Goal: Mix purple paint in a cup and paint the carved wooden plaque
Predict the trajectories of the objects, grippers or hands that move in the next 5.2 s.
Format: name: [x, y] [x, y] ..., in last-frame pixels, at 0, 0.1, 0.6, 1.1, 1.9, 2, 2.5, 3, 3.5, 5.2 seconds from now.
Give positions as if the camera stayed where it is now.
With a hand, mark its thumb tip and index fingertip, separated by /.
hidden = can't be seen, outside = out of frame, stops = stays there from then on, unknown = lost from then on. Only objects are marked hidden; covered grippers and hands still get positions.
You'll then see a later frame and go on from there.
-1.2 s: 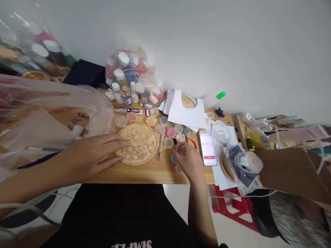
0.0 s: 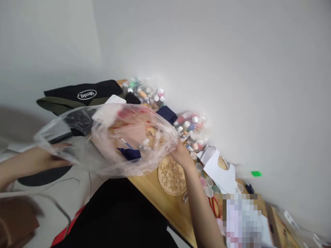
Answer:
translucent plastic bag: [119, 139] [119, 140] [137, 133] [143, 129] [137, 140] [136, 140] [142, 139] [144, 140] [143, 135] hidden
right hand: [168, 147]/[168, 140] [165, 146]/[162, 142] [165, 123]/[164, 123] [157, 126]/[170, 110] [133, 149]/[131, 150] [138, 152]/[137, 153] [158, 168]/[155, 171] [156, 167]/[152, 170] [158, 149]/[159, 152] [251, 195]/[253, 196]

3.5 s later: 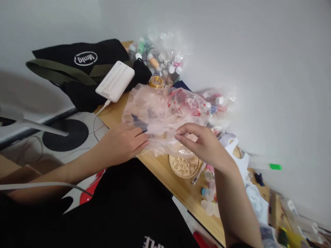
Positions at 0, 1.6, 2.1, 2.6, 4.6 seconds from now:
translucent plastic bag: [163, 119] hidden hidden [163, 111] [155, 108]
empty clear cup: hidden [271, 185] [263, 181] hidden [277, 180]
right hand: [176, 136]/[176, 139] [262, 185]/[264, 186] [253, 176]/[255, 176] [274, 173]/[266, 166] [147, 129]/[154, 97]

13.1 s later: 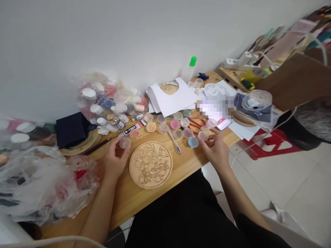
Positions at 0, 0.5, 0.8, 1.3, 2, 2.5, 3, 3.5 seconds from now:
pale pink paint cup: [203, 135] [198, 136] [192, 134] [192, 134] [192, 134] [192, 134] [192, 134] hidden
yellow paint cup: [206, 130] [206, 130] [206, 130] [206, 127] [145, 134] stops
light purple paint cup: [212, 123] [212, 123] [212, 123] hidden hidden hidden [209, 122] [164, 132]
right hand: [198, 137]/[208, 130] [194, 139]/[199, 131] [192, 135]/[196, 129] [201, 130]/[204, 123] [148, 136]/[144, 130] [153, 132]/[145, 126] [206, 121]/[211, 119] [170, 135]/[168, 126]

